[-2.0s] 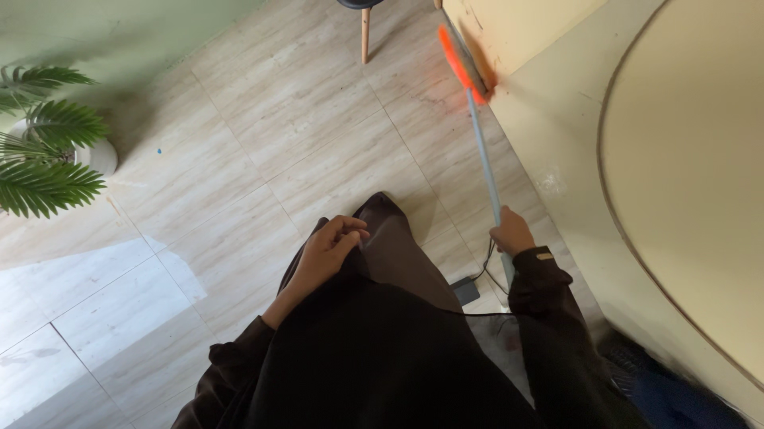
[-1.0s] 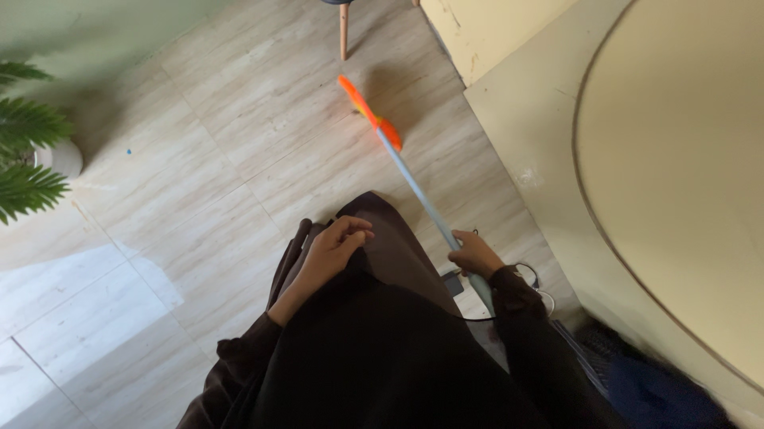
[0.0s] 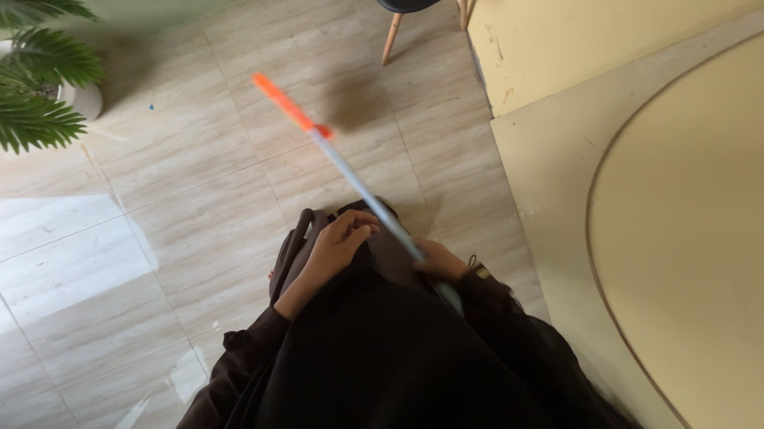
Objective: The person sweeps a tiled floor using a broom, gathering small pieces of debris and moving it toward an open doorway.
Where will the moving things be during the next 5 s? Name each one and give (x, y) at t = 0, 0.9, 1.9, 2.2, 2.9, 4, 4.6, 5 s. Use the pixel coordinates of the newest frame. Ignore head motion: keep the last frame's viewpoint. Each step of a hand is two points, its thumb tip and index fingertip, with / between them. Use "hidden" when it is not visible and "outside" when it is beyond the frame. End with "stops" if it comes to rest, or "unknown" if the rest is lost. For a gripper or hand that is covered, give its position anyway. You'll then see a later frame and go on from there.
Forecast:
orange broom with light blue handle: (355, 181) (336, 211) (301, 236) (163, 279) (293, 35) (95, 87) (152, 131) (4, 194)
left hand: (367, 228)/(374, 221) (271, 266)/(281, 256) (102, 346)/(120, 329) (94, 344)/(111, 328) (42, 203)/(59, 191) outside outside outside
right hand: (413, 265)/(402, 240) (365, 266)/(366, 267) (325, 291)/(326, 271) (217, 307)/(214, 297) (313, 92)/(318, 87) (164, 88)/(156, 84) (184, 149)/(186, 146) (49, 173)/(48, 173)

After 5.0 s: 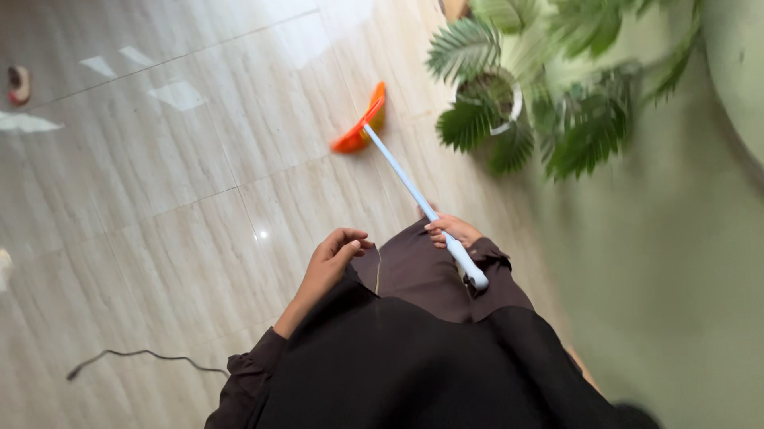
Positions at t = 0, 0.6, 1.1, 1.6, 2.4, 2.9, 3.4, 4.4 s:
orange broom with light blue handle: (408, 184) (392, 200) (396, 282) (358, 135) (290, 367) (261, 182) (212, 341) (131, 167)
left hand: (354, 243)/(364, 237) (415, 210)/(418, 201) (405, 273)/(402, 262) (357, 307)/(355, 295) (277, 402)/(277, 388) (225, 357)/(228, 344) (132, 351)/(134, 339) (49, 278)/(58, 270)
right hand: (426, 228)/(426, 222) (459, 215)/(450, 212) (426, 229)/(409, 231) (417, 151)/(403, 137) (328, 312)/(321, 311) (314, 201)/(311, 189) (244, 281)/(250, 289) (172, 145)/(177, 137)

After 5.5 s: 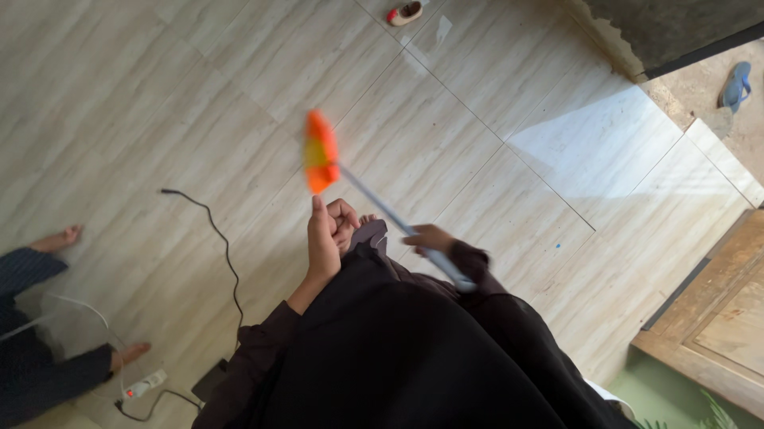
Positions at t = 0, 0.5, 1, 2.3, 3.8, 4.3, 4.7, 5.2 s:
orange broom with light blue handle: (376, 200) (528, 170) (382, 71) outside outside (623, 27) outside outside
small beige shoe: (407, 13) (407, 13) (407, 13) (407, 13) outside outside stops
small pink-red piece: (393, 15) (393, 15) (393, 15) (393, 15) outside outside outside outside
left hand: (314, 197)/(351, 228) (355, 84)/(380, 122) outside/(455, 20) outside outside outside outside outside
right hand: (404, 242)/(408, 239) (507, 227)/(525, 213) (427, 133)/(424, 133) outside outside (610, 60)/(606, 67) outside outside

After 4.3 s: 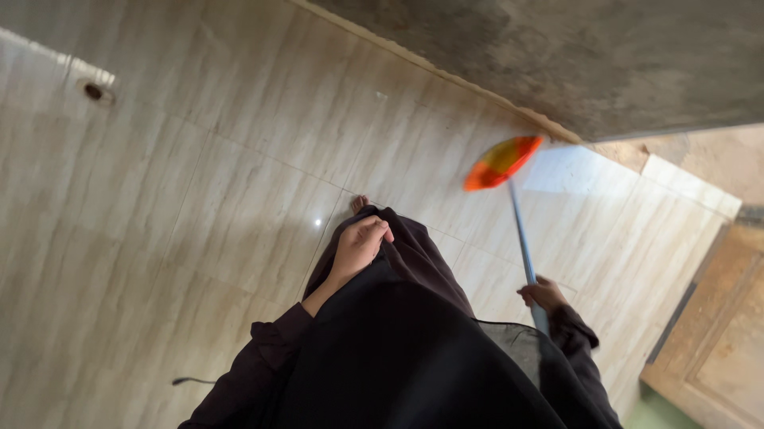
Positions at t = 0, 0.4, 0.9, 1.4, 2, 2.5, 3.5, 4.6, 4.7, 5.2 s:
orange broom with light blue handle: (522, 229) (422, 196) (463, 149) (591, 213) (523, 209) (632, 230) (559, 315) (529, 298) (525, 285) (706, 219)
small pink-red piece: (113, 85) (112, 36) outside hidden hidden hidden hidden hidden hidden hidden
left hand: (384, 222)/(388, 241) (426, 191)/(426, 210) (472, 93)/(466, 113) (593, 109)/(581, 126) (678, 175)/(665, 187) (712, 163)/(699, 175) outside outside outside outside
right hand: (516, 277)/(517, 268) (443, 264)/(441, 241) (468, 193)/(466, 181) (553, 244)/(562, 240) (521, 236)/(512, 233) (602, 258)/(602, 255) (541, 282)/(536, 283) (532, 254)/(518, 264) (531, 247)/(518, 248) (669, 209)/(659, 204)

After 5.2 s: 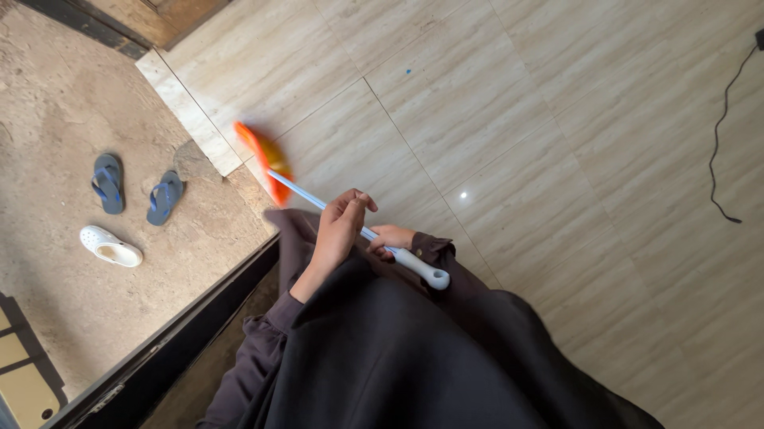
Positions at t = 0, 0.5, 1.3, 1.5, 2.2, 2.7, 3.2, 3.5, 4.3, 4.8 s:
orange broom with light blue handle: (320, 204) (504, 144) (301, 162) (280, 152) outside (332, 95) (401, 96) (460, 113) (471, 97) (503, 146)
left hand: (362, 194)/(373, 209) (352, 176)/(363, 188) (322, 120)/(338, 131) (320, 107)/(336, 116) (370, 53)/(386, 68) (329, 67)/(346, 79) (361, 88)/(376, 98) (409, 121)/(422, 130) (482, 178)/(494, 187) (476, 180)/(489, 190)
right hand: (365, 247)/(360, 245) (503, 208)/(512, 187) (366, 184)/(353, 179) (365, 194)/(355, 189) (505, 46)/(507, 50) (385, 130)/(376, 117) (460, 156)/(453, 127) (533, 169)/(517, 142) (534, 150)/(515, 129) (581, 191)/(559, 171)

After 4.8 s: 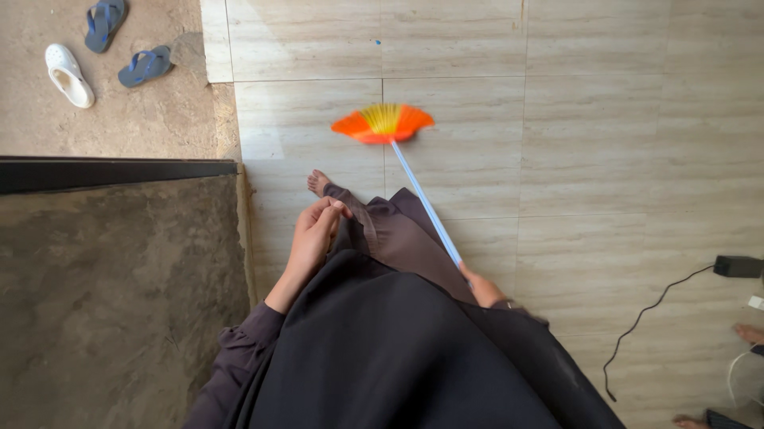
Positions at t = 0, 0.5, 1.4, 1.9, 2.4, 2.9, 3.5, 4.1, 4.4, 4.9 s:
orange broom with light blue handle: (425, 203) (384, 101) outside outside outside outside outside outside outside outside
tiny blue scrap of debris: (378, 42) (378, 42) (378, 42) hidden hidden hidden outside hidden hidden hidden
left hand: (337, 202)/(345, 217) (286, 144)/(298, 161) outside outside outside outside outside outside outside outside
right hand: (462, 280)/(455, 252) (414, 169)/(415, 139) (465, 23)/(473, 33) (322, 16)/(328, 15) outside (384, 18)/(392, 20) outside outside outside outside

